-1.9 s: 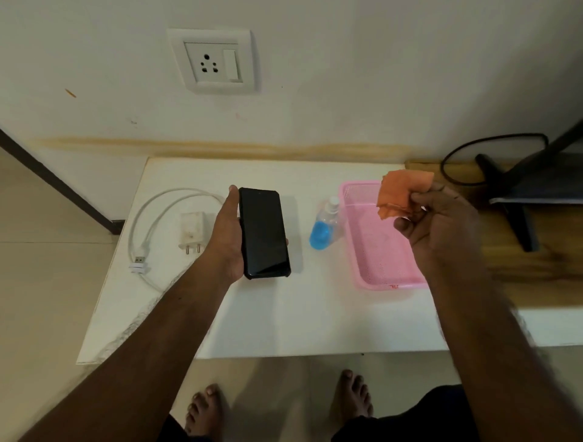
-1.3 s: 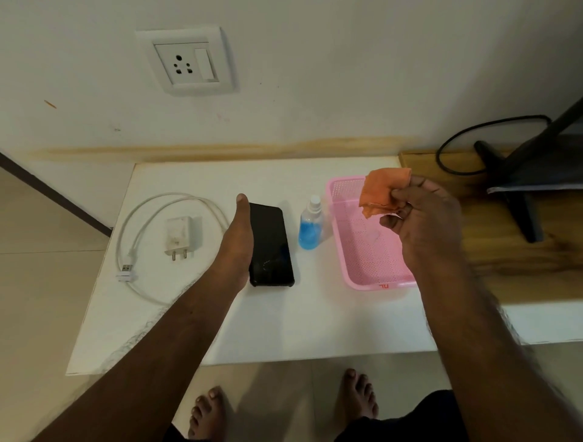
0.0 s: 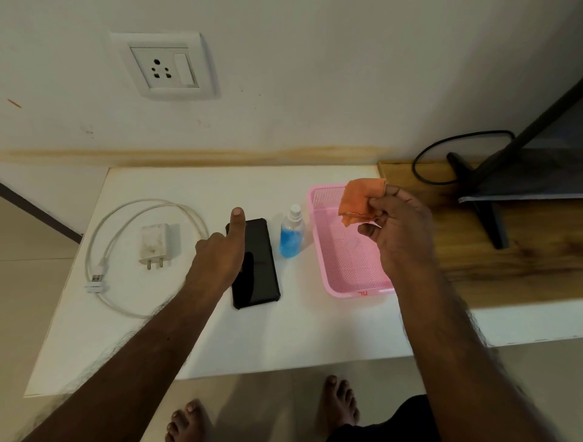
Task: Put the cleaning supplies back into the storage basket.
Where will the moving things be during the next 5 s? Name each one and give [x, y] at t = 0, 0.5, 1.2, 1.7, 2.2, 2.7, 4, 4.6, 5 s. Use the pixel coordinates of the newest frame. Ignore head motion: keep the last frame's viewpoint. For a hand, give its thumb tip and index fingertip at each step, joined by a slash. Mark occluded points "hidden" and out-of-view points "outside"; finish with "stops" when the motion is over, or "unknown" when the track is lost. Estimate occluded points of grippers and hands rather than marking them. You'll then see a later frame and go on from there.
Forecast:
orange cloth: [360, 200] [351, 202] [351, 207] [359, 207] [379, 210] [362, 201] [350, 214] [339, 211] [350, 218]
small spray bottle with blue liquid: [291, 232] [291, 232] [291, 232] [290, 226] [275, 214] [271, 215] stops
left hand: [235, 203]/[233, 250] [231, 203]/[233, 228] [302, 242]/[280, 207] [303, 235]/[283, 213] [286, 221]/[270, 206] [282, 222]/[264, 208] stops
right hand: [374, 197]/[371, 185] [365, 198]/[363, 190] [366, 204]/[361, 197] [364, 203]/[366, 195] [386, 205]/[383, 201] [368, 205]/[372, 192] [352, 213]/[359, 210] [343, 204]/[346, 210] [356, 223]/[353, 222]

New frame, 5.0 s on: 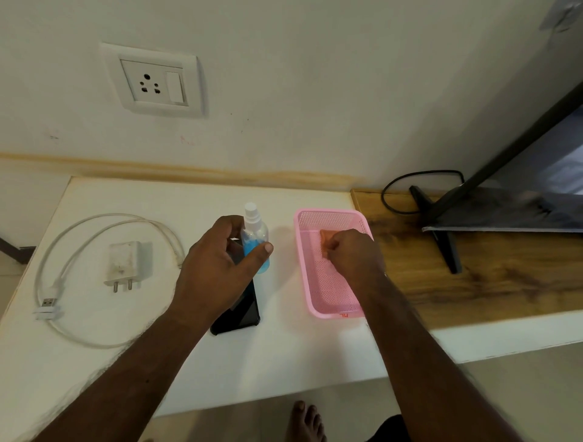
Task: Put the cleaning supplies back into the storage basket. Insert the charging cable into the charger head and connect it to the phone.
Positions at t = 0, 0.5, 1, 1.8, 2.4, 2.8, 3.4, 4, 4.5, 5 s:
small spray bottle with blue liquid: [255, 237] [251, 235] [254, 237] [253, 242] [257, 241] [260, 238] [284, 217] [323, 223] [317, 223] [313, 222]
clear bottle cap: hidden hidden hidden [297, 208] [287, 214] [284, 216] [313, 182] [339, 197] [330, 200] [330, 199]
left hand: [267, 244]/[248, 230] [263, 242]/[243, 226] [267, 244]/[248, 229] [265, 254]/[245, 228] [270, 254]/[255, 226] [265, 250]/[255, 223] [280, 241]/[253, 193] [275, 260]/[265, 243] [273, 259]/[261, 239] [246, 243]/[235, 225]
right hand: [334, 246]/[330, 246] [330, 245]/[330, 247] [324, 270]/[329, 261] [293, 213]/[302, 195] [283, 222]/[290, 202] [279, 222]/[287, 204] [291, 206]/[297, 197] [323, 210]/[336, 203] [315, 212]/[330, 202] [318, 187]/[346, 178]

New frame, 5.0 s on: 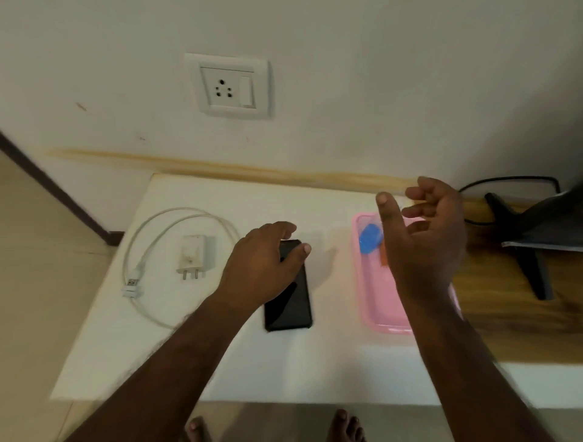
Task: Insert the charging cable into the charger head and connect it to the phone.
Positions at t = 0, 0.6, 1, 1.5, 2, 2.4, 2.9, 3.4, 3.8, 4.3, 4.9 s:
white charger head: [191, 253] [191, 253] [191, 253] [187, 248] [197, 253] [223, 271] [228, 255] [251, 234] [263, 233] [260, 237] [271, 245]
white charging cable: [124, 269] [124, 269] [124, 269] [120, 305] [107, 312] [86, 316] [37, 279] [79, 282] [93, 282] [87, 287] [91, 280]
left hand: [305, 245]/[293, 226] [163, 252]/[139, 244] [128, 250]/[114, 256] [152, 265]/[124, 272] [151, 232]/[139, 245] [159, 221]/[150, 215] [209, 219]/[212, 215] [222, 197]/[229, 193] [237, 202]/[234, 193] [244, 212]/[238, 199] [236, 209]/[232, 198]
right hand: [387, 191]/[418, 183] [239, 269]/[246, 263] [192, 246]/[209, 238] [161, 264]/[203, 232] [172, 267]/[205, 243] [196, 291]/[230, 246] [206, 286]/[229, 237] [232, 260]/[259, 215] [241, 260]/[268, 214] [239, 260]/[264, 217] [287, 232]/[252, 240]

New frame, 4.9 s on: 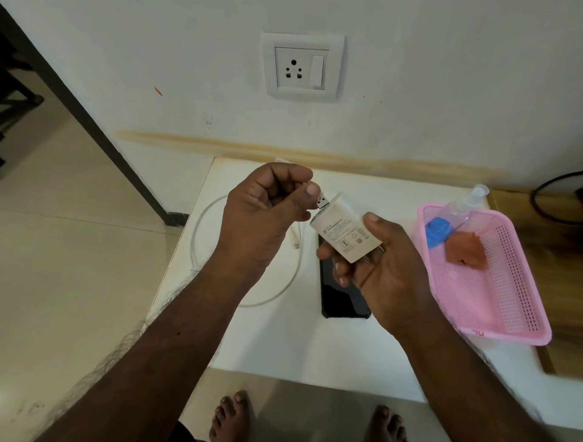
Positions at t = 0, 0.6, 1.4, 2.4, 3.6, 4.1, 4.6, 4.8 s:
white charger head: [345, 229] [336, 230] [328, 215] [359, 190] [274, 165] [285, 193] [289, 192] [291, 191]
white charging cable: [192, 248] [191, 249] [188, 248] [186, 271] [337, 354] [315, 405] [300, 410] [292, 412]
left hand: [312, 191]/[309, 179] [314, 195]/[309, 181] [297, 178]/[301, 193] [273, 229]/[278, 221] [207, 198]/[212, 200] [214, 202]/[219, 205] [226, 204]/[232, 209] [228, 203]/[233, 207]
right hand: [365, 216]/[326, 223] [355, 216]/[312, 224] [350, 208]/[310, 210] [341, 205]/[341, 178] [280, 167]/[281, 164] [291, 194]/[288, 188] [300, 203]/[304, 198] [303, 213]/[322, 212]

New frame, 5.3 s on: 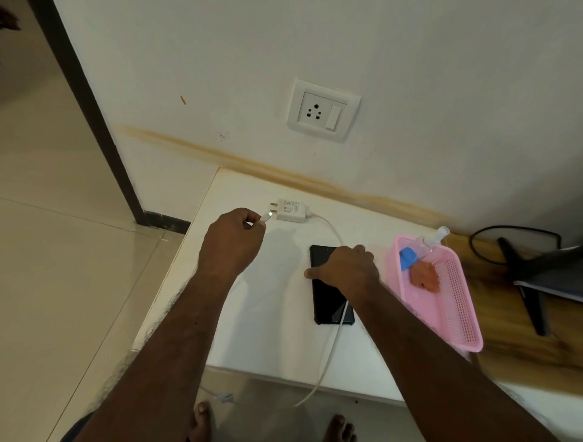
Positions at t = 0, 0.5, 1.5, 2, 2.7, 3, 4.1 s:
black smartphone: [330, 290] [317, 280] [366, 249] [370, 252] stops
left hand: [259, 219]/[261, 222] [267, 218]/[266, 225] [327, 237]/[325, 237] [336, 243]/[333, 247] [333, 247]/[330, 249] [330, 250]/[325, 251] [326, 259]/[327, 245]
right hand: [304, 272]/[340, 260] [290, 262]/[326, 246] [384, 231]/[352, 254] [385, 232]/[353, 255] [382, 232]/[354, 250] [384, 231]/[363, 244] [381, 234]/[367, 246]

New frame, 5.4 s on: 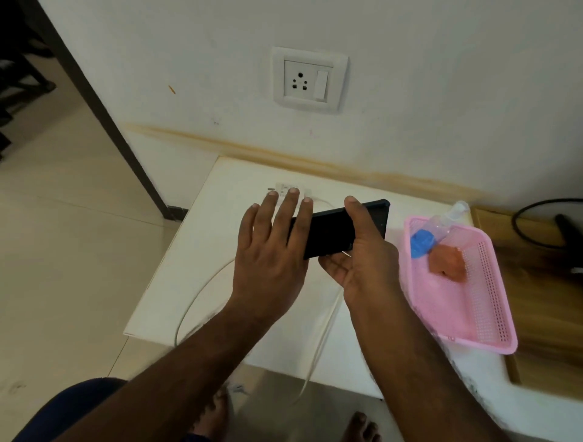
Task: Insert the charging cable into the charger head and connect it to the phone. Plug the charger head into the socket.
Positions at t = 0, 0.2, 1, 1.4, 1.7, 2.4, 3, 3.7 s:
black smartphone: [335, 230] [337, 223] [240, 219] [237, 226] [243, 227] [253, 224] [247, 207] [247, 207]
white charger head: [285, 191] [285, 191] [285, 191] [294, 185] [306, 153] [289, 94] [285, 89] [282, 82]
white charging cable: [301, 396] [305, 393] [306, 377] [315, 377] [310, 397] [303, 347] [296, 334] [290, 326]
left hand: [305, 241]/[300, 198] [311, 241]/[300, 197] [253, 237]/[216, 245] [250, 242]/[217, 251] [259, 242]/[221, 245] [280, 250]/[230, 236] [260, 207]/[236, 203] [260, 211]/[239, 202]
right hand: [344, 203]/[350, 220] [353, 193]/[357, 213] [298, 204]/[306, 178] [293, 201]/[304, 176] [300, 168]/[322, 153] [276, 107]/[316, 99] [273, 101]/[314, 95] [275, 96]/[310, 91]

